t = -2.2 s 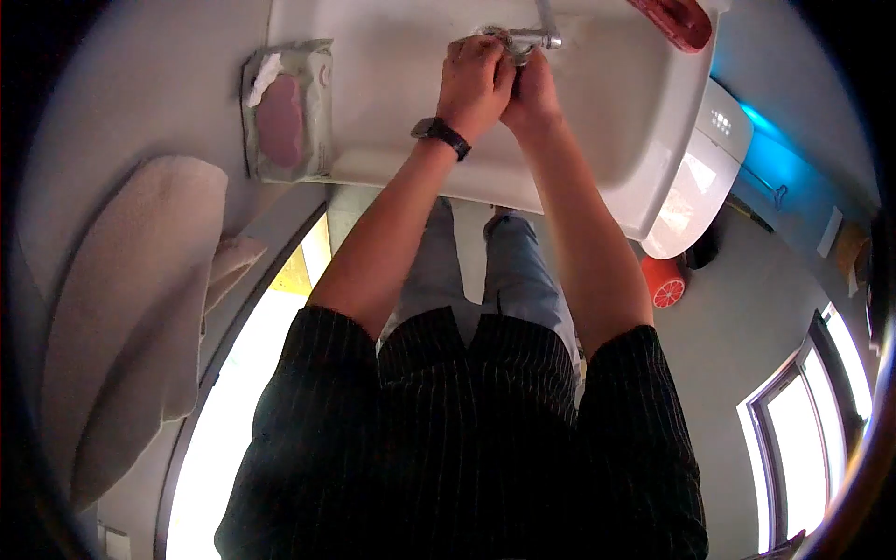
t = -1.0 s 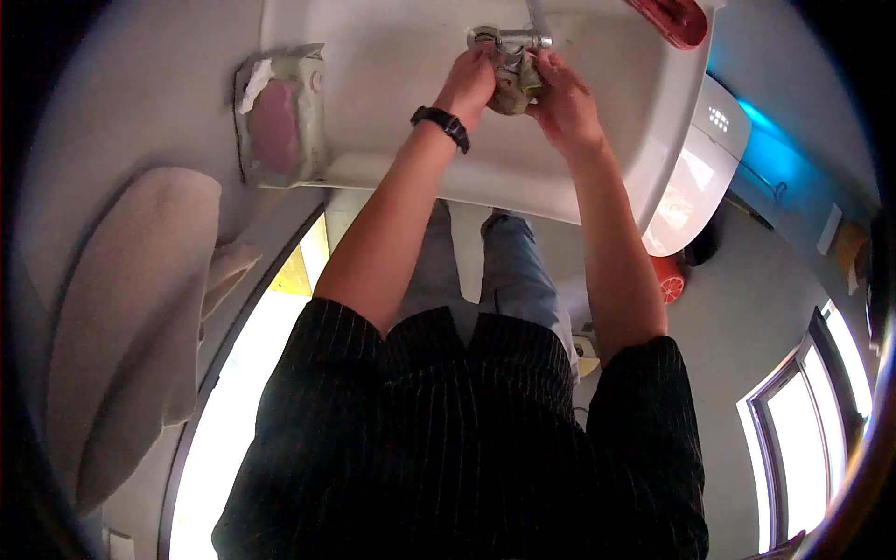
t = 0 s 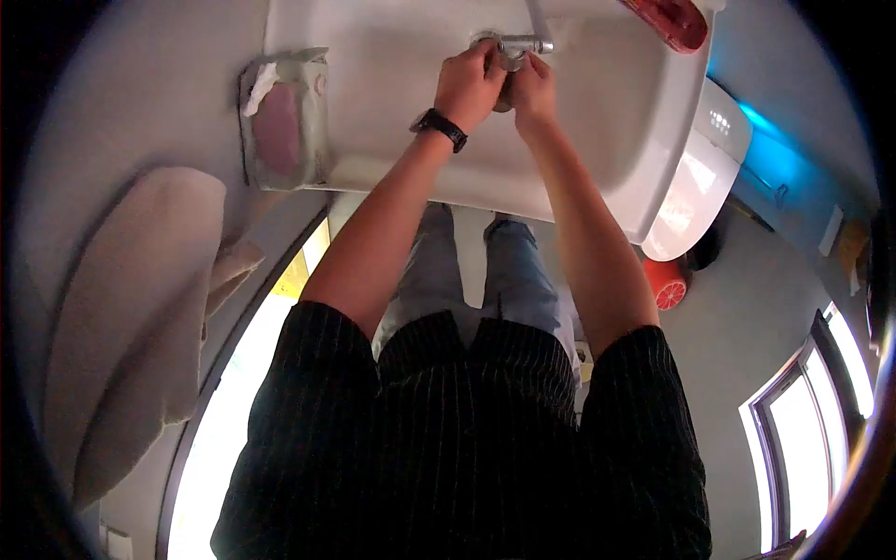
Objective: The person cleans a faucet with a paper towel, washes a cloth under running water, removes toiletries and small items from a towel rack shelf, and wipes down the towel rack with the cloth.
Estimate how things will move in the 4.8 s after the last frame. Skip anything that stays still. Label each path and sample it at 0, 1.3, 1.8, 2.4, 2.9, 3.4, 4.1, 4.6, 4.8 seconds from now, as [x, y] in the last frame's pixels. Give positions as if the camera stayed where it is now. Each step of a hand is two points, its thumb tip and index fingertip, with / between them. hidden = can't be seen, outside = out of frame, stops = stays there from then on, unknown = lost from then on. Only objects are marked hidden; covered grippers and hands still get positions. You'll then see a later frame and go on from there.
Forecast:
pale green cloth: [504, 92] [515, 79] [468, 91] [491, 104] [499, 114] [497, 114] [505, 121] [525, 129] [518, 127]
left hand: [505, 56]/[498, 51] [511, 39]/[530, 46] [458, 39]/[465, 74] [483, 115]/[489, 86] [465, 110]/[466, 88] [427, 93]/[431, 83] [497, 133]/[489, 117] [515, 158]/[511, 125] [521, 139]/[497, 85]
right hand: [517, 53]/[501, 58] outside outside [490, 117]/[507, 81] [503, 133]/[520, 97] [572, 124]/[559, 107] [527, 120]/[521, 104] [537, 110]/[532, 88] [542, 106]/[525, 95]

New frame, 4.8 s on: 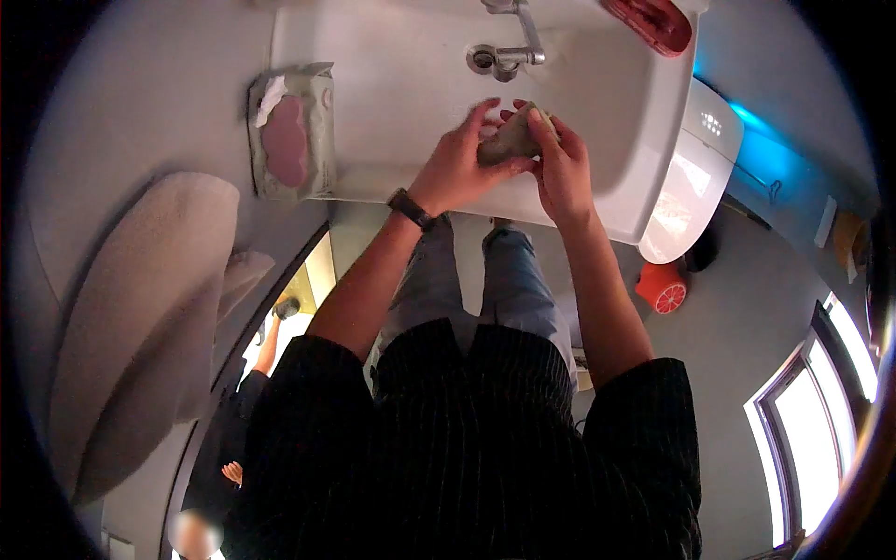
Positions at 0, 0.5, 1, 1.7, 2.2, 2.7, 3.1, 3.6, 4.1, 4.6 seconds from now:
pale green cloth: [515, 136] [536, 167] [528, 142] [596, 185] [665, 316] [660, 484] [614, 519] [610, 533] [562, 546] [562, 548]
left hand: [519, 148]/[495, 96] [557, 171]/[546, 194] [515, 150]/[515, 125] [581, 192]/[576, 169] [660, 312]/[670, 295] [671, 486]/[670, 474] [617, 523]/[616, 516] [611, 521]/[613, 519] [548, 534]/[548, 535] [557, 539]/[553, 533]
right hand: [537, 115]/[521, 105] [547, 155]/[535, 121] [516, 157]/[518, 152] [628, 175]/[604, 153] [675, 330]/[667, 308] [645, 479]/[650, 469] [601, 521]/[606, 518] [595, 551]/[596, 548] outside outside

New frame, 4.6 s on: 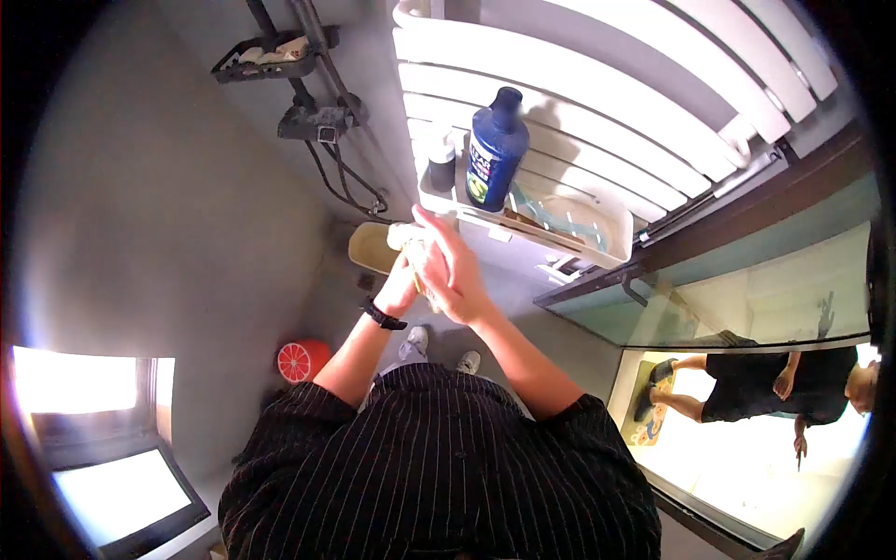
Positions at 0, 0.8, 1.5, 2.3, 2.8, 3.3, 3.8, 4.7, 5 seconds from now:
pale green cloth: [409, 244] [361, 184] [297, 204] [268, 207] [277, 199] [278, 200] [272, 218] [194, 219] [198, 220]
small dark bottle with white pump: [441, 162] [447, 163] [308, 113] [231, 49] [155, 99] stops
large blue shampoo bottle: [496, 154] [496, 154] [496, 154] [496, 154] [496, 154] [496, 154] [403, 153] [190, 81] [215, 128]
left hand: [425, 247]/[437, 234] [366, 193]/[371, 175] [295, 207]/[297, 190] [265, 217]/[275, 200] [276, 212]/[284, 189] [269, 210]/[282, 190] [274, 220]/[268, 188] [193, 222]/[196, 200] [200, 223]/[202, 206]
right hand: [422, 266]/[426, 210] [416, 153]/[451, 117] [273, 115]/[286, 55] [211, 51]/[217, 14] [205, 95]/[208, 53] [333, 181]/[370, 159] [333, 163]/[369, 137] [134, 134]/[133, 114] [162, 166]/[163, 145]

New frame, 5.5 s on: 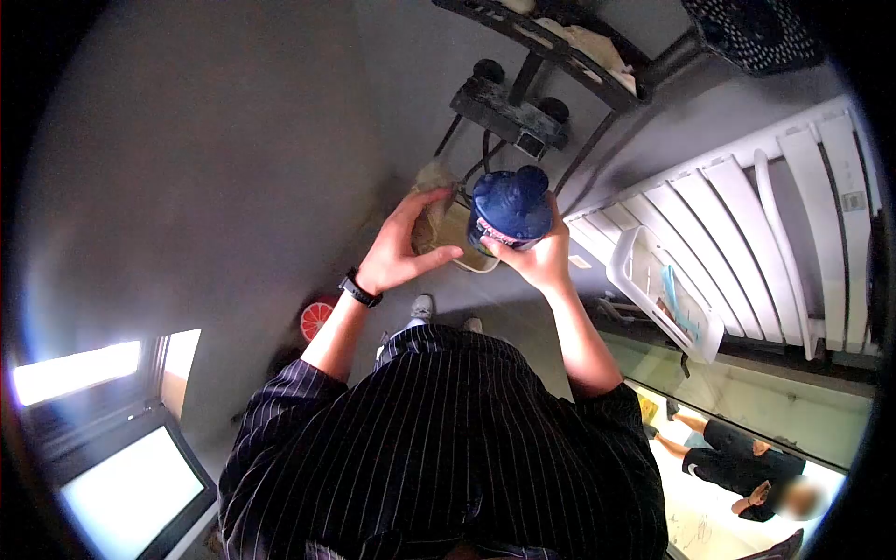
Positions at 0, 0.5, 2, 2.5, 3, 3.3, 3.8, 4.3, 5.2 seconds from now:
pale green cloth: [431, 203] [405, 300] [181, 435] [192, 439] [528, 409] [637, 379] [620, 296] [639, 301] [658, 293]
large blue shampoo bottle: [507, 210] [445, 297] [165, 343] stops
light blue fabric band: [675, 298] [675, 298] [675, 298] [675, 298] [675, 298] [675, 298] [675, 298] [642, 257] [651, 281]
left hand: [460, 258]/[446, 189] [461, 348]/[419, 286] [198, 431]/[192, 423] [204, 425]/[199, 416] [495, 389]/[489, 373] [599, 353]/[601, 339] [586, 255]/[596, 252] [615, 293]/[622, 282] [662, 276]/[663, 270]
right hand: [489, 240]/[521, 190] [454, 346]/[440, 284] [159, 376]/[139, 341] [194, 415]/[198, 404] [551, 382]/[554, 376] [646, 360]/[648, 353] [655, 281]/[659, 267] [669, 285]/[671, 278] [676, 298]/[677, 289]

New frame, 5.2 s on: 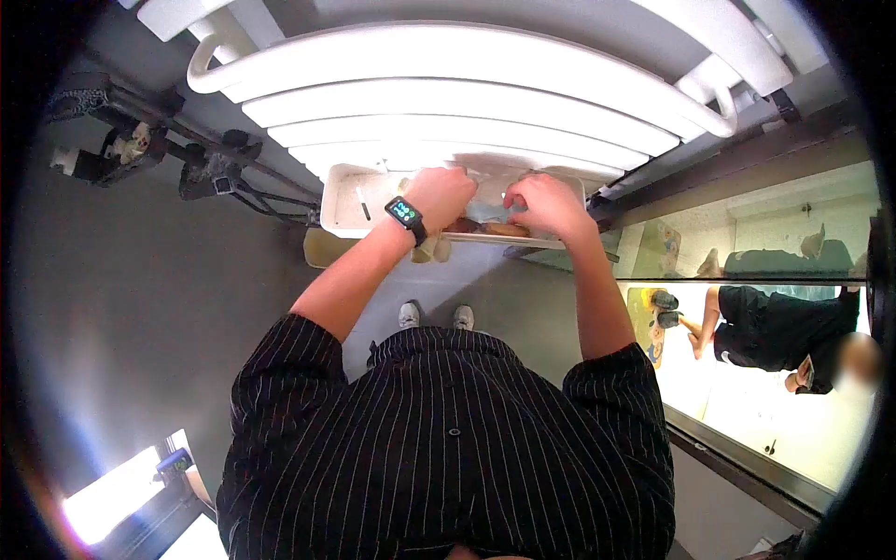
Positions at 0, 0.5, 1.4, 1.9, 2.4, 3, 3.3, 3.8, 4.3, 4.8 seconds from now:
pale green cloth: [431, 246] [426, 244] [441, 245] [380, 197] [340, 199] [332, 200] stops
light blue fabric band: [487, 210] [490, 192] [471, 184] [459, 155] [456, 180] [464, 210] [432, 193] [455, 223] [441, 246] [454, 251]
left hand: [463, 206]/[462, 197] [464, 193]/[460, 186] [465, 194]/[460, 185] [380, 167]/[393, 140] [338, 197]/[344, 179] [428, 209]/[428, 196] [329, 185]/[326, 180] [426, 213]/[437, 204] [435, 249]/[440, 217] [438, 244]/[441, 228]
right hand: [515, 218]/[514, 204] [512, 203]/[513, 190] [483, 198]/[482, 185] [502, 174]/[503, 166] [484, 189]/[483, 179] [497, 210]/[497, 201] [569, 199]/[568, 192] [460, 231]/[459, 214] [469, 238]/[465, 220] [458, 232]/[449, 213]

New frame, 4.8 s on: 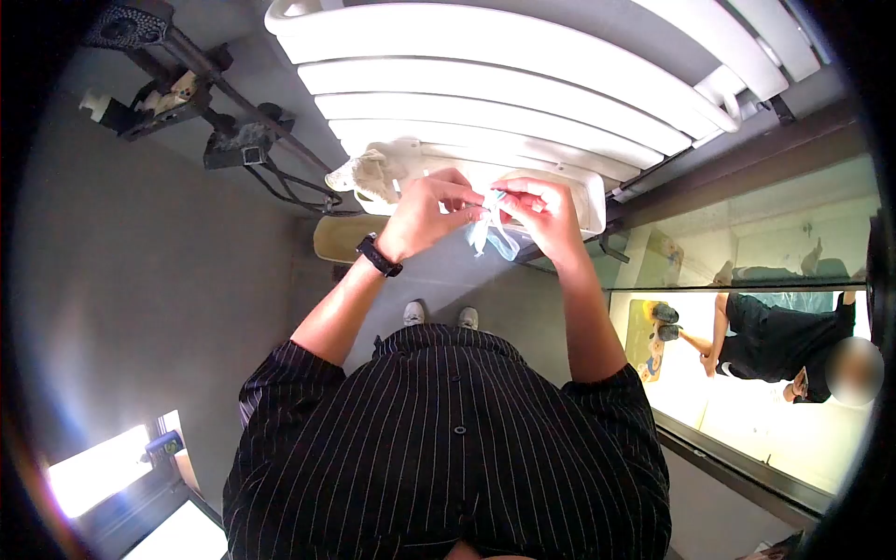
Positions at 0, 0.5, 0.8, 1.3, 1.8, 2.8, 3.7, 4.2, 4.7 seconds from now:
light blue fabric band: [491, 227] [461, 207] [413, 213] [358, 245] [332, 326] [269, 478] [264, 519] [200, 470] [195, 473]
left hand: [479, 217]/[482, 203] [463, 202]/[482, 193] [402, 224]/[421, 242] [336, 259]/[364, 267] [314, 352]/[320, 339] [268, 499]/[257, 489] [242, 513]/[240, 510] [209, 481]/[210, 476] [176, 460]/[174, 457]
right hand: [500, 206]/[492, 189] [475, 197]/[467, 179] [434, 203]/[428, 192] [378, 225]/[373, 223] [353, 296]/[343, 294] [278, 462]/[284, 462] [264, 512]/[261, 513] [193, 464]/[200, 463] [188, 468]/[194, 462]

